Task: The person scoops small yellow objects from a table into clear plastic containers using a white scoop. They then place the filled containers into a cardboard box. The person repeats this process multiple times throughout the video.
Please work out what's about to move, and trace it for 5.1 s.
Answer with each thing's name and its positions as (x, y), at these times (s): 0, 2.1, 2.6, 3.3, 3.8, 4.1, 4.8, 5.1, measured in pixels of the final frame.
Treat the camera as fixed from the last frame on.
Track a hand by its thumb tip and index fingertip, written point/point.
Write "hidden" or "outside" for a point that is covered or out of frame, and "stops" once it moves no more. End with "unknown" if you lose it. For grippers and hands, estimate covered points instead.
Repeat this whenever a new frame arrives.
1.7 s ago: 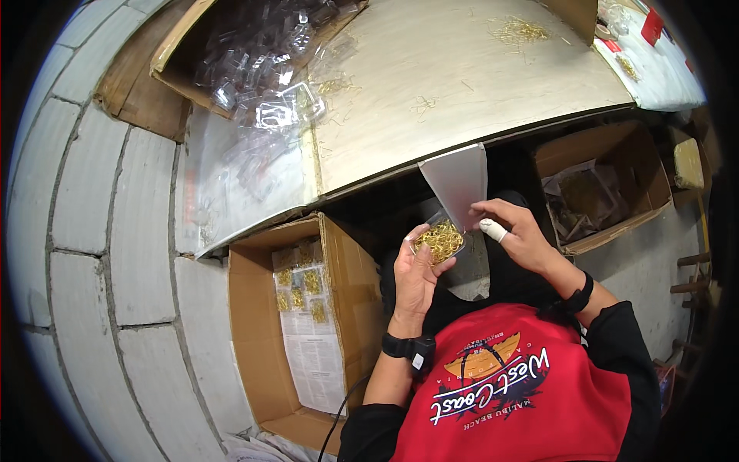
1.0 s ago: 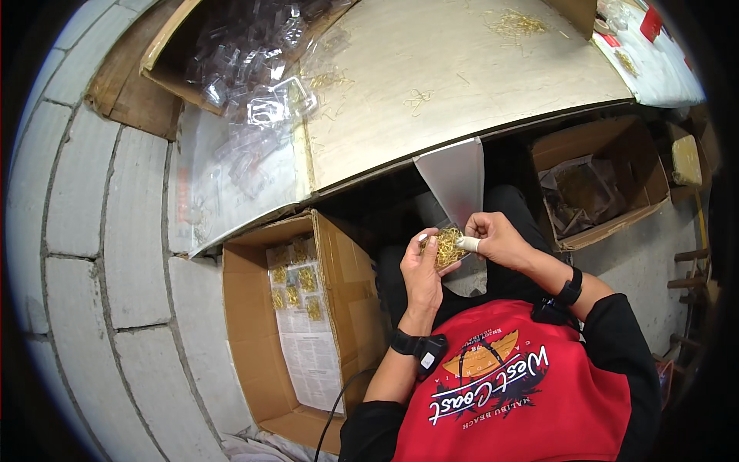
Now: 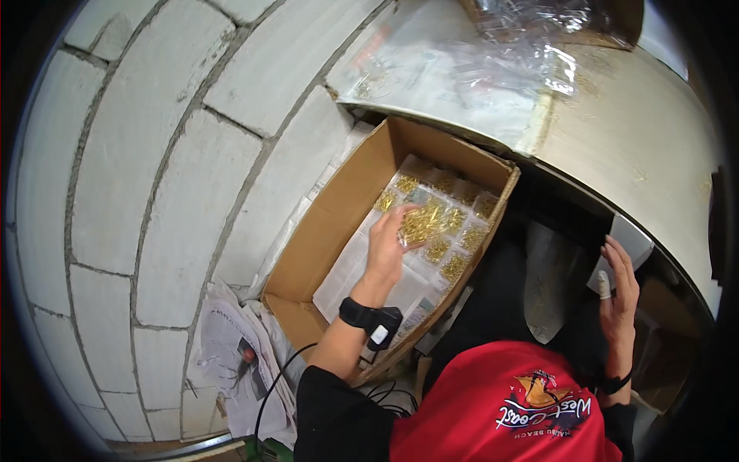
clear plastic container: hidden (587, 96) (594, 130) (595, 179) (591, 218) (593, 239) (589, 258) (546, 274)
pile of gold pins: hidden (695, 160) (666, 136) (666, 147) (656, 168) (664, 173) (664, 173) (652, 176)
left hand: (399, 210)/(417, 208) (599, 116)/(590, 103) (586, 125)/(582, 123) (589, 157)/(591, 160) (584, 193)/(592, 199) (586, 203)/(598, 216) (582, 227)/(592, 241) (542, 249)/(551, 261)
right hand: (606, 272)/(607, 246) (693, 150)/(694, 153) (668, 127)/(668, 124) (670, 137)/(669, 135) (670, 180)/(669, 171) (647, 201)/(648, 194) (606, 260)/(609, 242) (665, 163)/(676, 162)

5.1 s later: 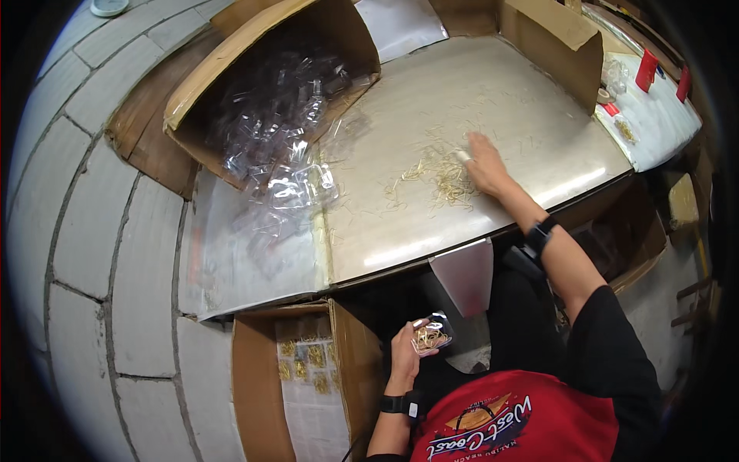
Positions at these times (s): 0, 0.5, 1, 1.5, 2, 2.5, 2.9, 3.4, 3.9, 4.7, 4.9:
clear plastic container: (431, 334) (475, 318) (473, 321) (469, 352) (456, 345) (455, 330) (457, 334) (457, 335) (453, 340) (446, 336) (442, 333)
pile of gold pins: (450, 178) (463, 285) (474, 315) hidden hidden hidden hidden hidden hidden hidden hidden
left hand: (409, 323)/(427, 320) (454, 301)/(469, 299) (452, 304)/(471, 304) (457, 329)/(470, 331) (432, 317)/(457, 317) (422, 312)/(448, 307) (433, 316)/(451, 315) (441, 328)/(452, 316) (441, 320)/(449, 312) (425, 318)/(444, 311) (425, 315)/(440, 307)
right hand: (454, 152)/(467, 134) (471, 255)/(466, 229) (500, 307)/(487, 295) (482, 352)/(468, 344) (462, 334)/(444, 317) (457, 348)/(438, 331) (461, 313)/(451, 299) (458, 315)/(455, 310) (455, 325)/(445, 318) (472, 339)/(450, 326) (470, 339)/(448, 328)

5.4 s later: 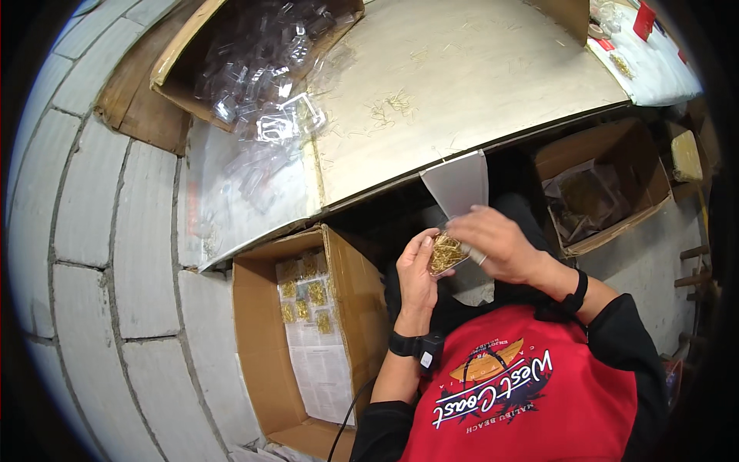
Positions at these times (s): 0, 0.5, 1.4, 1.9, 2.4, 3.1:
clear plastic container: (446, 252) (447, 255) (436, 257) (372, 258) (304, 338) hidden
left hand: (424, 236)/(437, 230) (430, 242)/(435, 236) (409, 240)/(426, 233) (329, 253)/(360, 240) (289, 344)/(293, 336) (336, 352)/(330, 350)
right hand: (472, 247)/(455, 230) (465, 236)/(466, 236) (453, 278)/(432, 243) (440, 244)/(420, 225) (457, 235)/(432, 231) (439, 247)/(423, 235)

